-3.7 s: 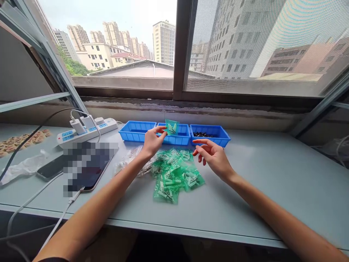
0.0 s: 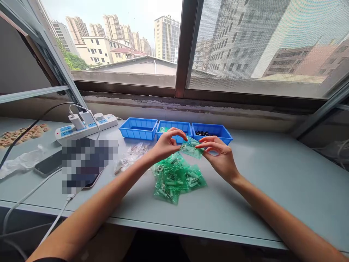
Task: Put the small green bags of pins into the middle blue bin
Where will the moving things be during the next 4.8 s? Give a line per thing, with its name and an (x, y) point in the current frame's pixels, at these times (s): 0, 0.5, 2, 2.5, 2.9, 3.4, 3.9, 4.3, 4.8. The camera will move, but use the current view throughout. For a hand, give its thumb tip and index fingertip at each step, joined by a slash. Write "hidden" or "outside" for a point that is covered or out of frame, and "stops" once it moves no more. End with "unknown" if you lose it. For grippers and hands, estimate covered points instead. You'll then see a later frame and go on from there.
small green bag of pins: (192, 148) (176, 123) (168, 130) (167, 129) (167, 129) (167, 129) (167, 129) hidden hidden
small green bag of pins: (195, 178) (195, 178) (196, 175) (198, 157) (193, 145) (191, 148) (192, 143) (172, 126) (175, 131)
left hand: (184, 147)/(185, 144) (177, 127)/(171, 132) (170, 136)/(168, 137) (187, 143)/(182, 147) (191, 145)/(187, 148) (178, 147)/(185, 148) (187, 144)/(184, 144) (168, 130)/(168, 126) (169, 133)/(172, 130)
right hand: (198, 147)/(195, 148) (199, 143)/(195, 138) (188, 186)/(182, 160) (191, 156)/(189, 149) (192, 153)/(191, 141) (197, 149)/(194, 153) (197, 144)/(197, 144) stops

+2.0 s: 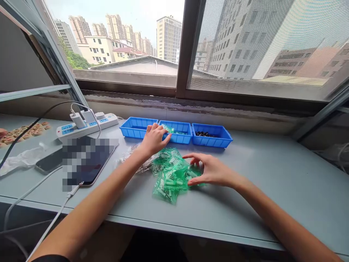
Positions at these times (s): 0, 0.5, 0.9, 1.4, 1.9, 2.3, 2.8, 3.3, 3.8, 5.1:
small green bag of pins: (195, 175) (198, 157) (194, 145) (191, 149) (192, 143) (172, 126) (176, 131) (178, 131) (181, 133) (178, 132)
left hand: (170, 135)/(168, 136) (187, 144)/(182, 147) (191, 145)/(186, 148) (178, 147)/(184, 148) (187, 144)/(184, 144) (169, 130)/(168, 126) (169, 133)/(172, 129) (177, 137)/(177, 134) (177, 136)/(177, 131) (172, 134)/(171, 135)
right hand: (187, 186)/(181, 160) (190, 156)/(189, 149) (192, 153)/(191, 142) (197, 149)/(193, 153) (197, 145)/(197, 144) (198, 144)/(196, 142) (199, 144)/(197, 143) (198, 146)/(195, 144) (197, 147)/(194, 146) (195, 151)/(191, 151)

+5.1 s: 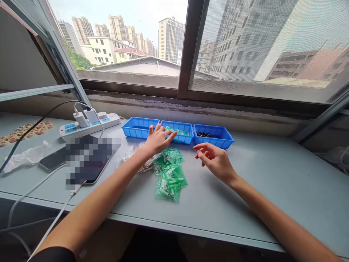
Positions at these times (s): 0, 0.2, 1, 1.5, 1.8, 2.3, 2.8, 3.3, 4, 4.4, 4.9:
small green bag of pins: (176, 176) (176, 176) (176, 176) (176, 176) (174, 175) (176, 158) (174, 124) (166, 110) (174, 101) (181, 126) (179, 130)
left hand: (173, 134)/(172, 136) (171, 131)/(172, 137) (173, 134)/(170, 135) (184, 143)/(182, 146) (187, 151)/(183, 155) (183, 146)/(183, 141) (177, 131)/(173, 132) (164, 113)/(159, 113) (165, 99)/(163, 99) (154, 90)/(153, 91) (161, 92)/(163, 92)
right hand: (196, 151)/(192, 151) (196, 152)/(192, 151) (195, 152)/(191, 152) (181, 180)/(175, 164) (181, 177)/(179, 170) (184, 162)/(183, 152) (178, 125)/(182, 126) (168, 119)/(173, 117) (180, 108)/(181, 103) (186, 124)/(181, 124) (178, 130)/(178, 132)

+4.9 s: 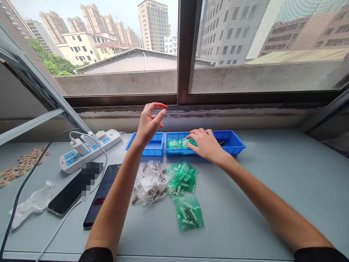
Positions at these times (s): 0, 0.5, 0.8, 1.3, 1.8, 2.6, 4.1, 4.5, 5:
small green bag of pins: (189, 143) (179, 144) (179, 144) hidden hidden hidden hidden hidden hidden
small green bag of pins: (187, 177) (187, 177) (183, 176) (201, 127) (183, 126) (184, 128) (186, 142) stops
left hand: (166, 110)/(167, 109) (160, 106)/(165, 110) (187, 134)/(184, 140) (197, 126)/(190, 131) (190, 133)/(182, 125) (189, 130)/(183, 128) (179, 132)/(171, 138) (181, 134)/(175, 140) (180, 135)/(175, 140)
right hand: (187, 143)/(187, 144) (182, 162)/(179, 155) (186, 187)/(177, 171) (192, 135)/(194, 130) (189, 138)/(195, 134) (190, 129)/(193, 132) (184, 149)/(188, 150) (188, 163)/(180, 155) (196, 177)/(184, 168)

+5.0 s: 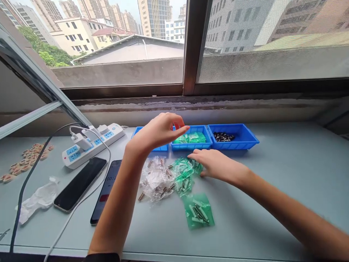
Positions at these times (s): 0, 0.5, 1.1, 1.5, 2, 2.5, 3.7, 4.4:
small green bag of pins: (193, 166) (193, 167) (198, 143) hidden (205, 111) (209, 108) (185, 135) (187, 139)
left hand: (190, 129)/(183, 135) (190, 130)/(183, 136) (201, 132)/(179, 142) (207, 128)/(188, 126) (202, 118)/(186, 119) (198, 121)/(187, 118) (178, 102)/(172, 95) (175, 103)/(173, 95)
right hand: (203, 173)/(190, 163) (197, 174)/(191, 164) (198, 129)/(198, 134) (202, 129)/(202, 118) (209, 120)/(198, 129) (211, 113)/(202, 128) (187, 138)/(183, 128) (182, 142)/(182, 141)

